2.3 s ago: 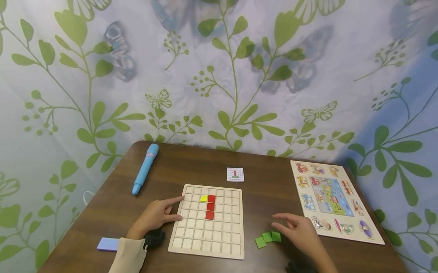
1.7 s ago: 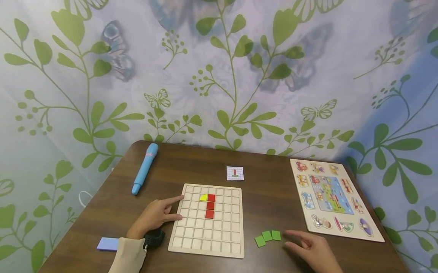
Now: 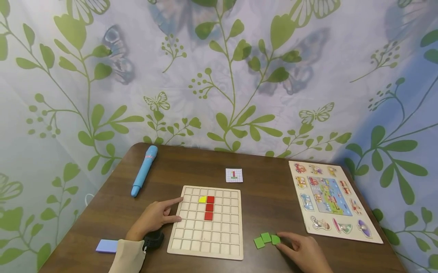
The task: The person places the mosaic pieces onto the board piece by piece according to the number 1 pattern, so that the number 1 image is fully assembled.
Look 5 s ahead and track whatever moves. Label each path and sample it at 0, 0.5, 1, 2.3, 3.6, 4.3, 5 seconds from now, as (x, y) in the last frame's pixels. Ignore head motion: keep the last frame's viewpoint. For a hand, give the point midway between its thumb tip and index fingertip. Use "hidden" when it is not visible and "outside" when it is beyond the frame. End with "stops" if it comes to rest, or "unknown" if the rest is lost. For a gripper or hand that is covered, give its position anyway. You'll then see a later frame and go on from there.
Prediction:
green square mosaic tile: (276, 240) (276, 238) (278, 233) (234, 223) (201, 225) stops
right hand: (279, 242) (280, 241) (282, 237) (238, 226) (204, 227) stops

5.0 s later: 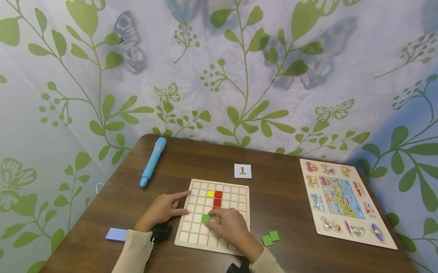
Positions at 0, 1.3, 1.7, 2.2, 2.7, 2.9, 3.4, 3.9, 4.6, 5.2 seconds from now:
green square mosaic tile: (274, 236) (274, 236) (274, 236) (274, 236) (274, 236) (274, 236) (274, 236) (274, 236) (271, 231) (267, 230)
right hand: (210, 221) (227, 220) (243, 225) (264, 226) (281, 231) (279, 232) (279, 236) (279, 238) (276, 235) (273, 234)

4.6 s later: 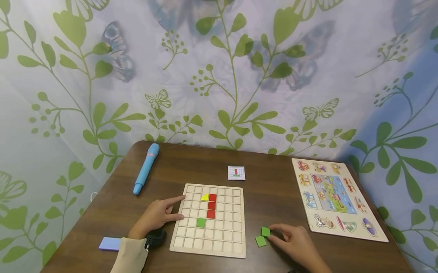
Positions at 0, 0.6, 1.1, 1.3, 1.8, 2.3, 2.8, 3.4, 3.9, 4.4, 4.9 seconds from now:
green square mosaic tile: (266, 231) (262, 230) (254, 228) (249, 225) (229, 222) (220, 223) (211, 224) stops
right hand: (271, 235) (268, 234) (259, 232) (253, 230) (235, 227) (225, 225) (216, 228) stops

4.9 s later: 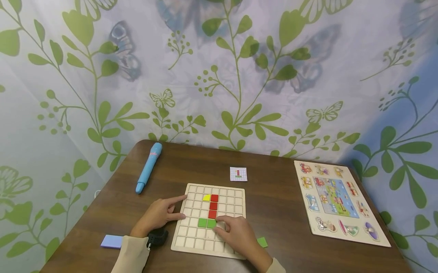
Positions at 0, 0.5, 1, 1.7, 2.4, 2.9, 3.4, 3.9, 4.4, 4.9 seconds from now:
green square mosaic tile: (262, 242) (262, 242) (262, 242) (262, 242) (262, 242) (262, 242) (262, 242) (263, 242) (263, 235) (259, 232)
right hand: (217, 226) (217, 226) (216, 225) (226, 222) (263, 231) (270, 239) (268, 242) (267, 244) (268, 239) (264, 236)

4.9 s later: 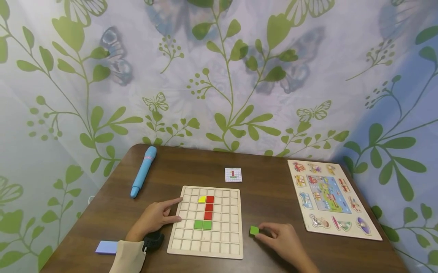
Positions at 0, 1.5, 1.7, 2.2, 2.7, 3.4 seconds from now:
green square mosaic tile: (254, 231) (216, 222) (216, 224) stops
right hand: (259, 235) (222, 225) stops

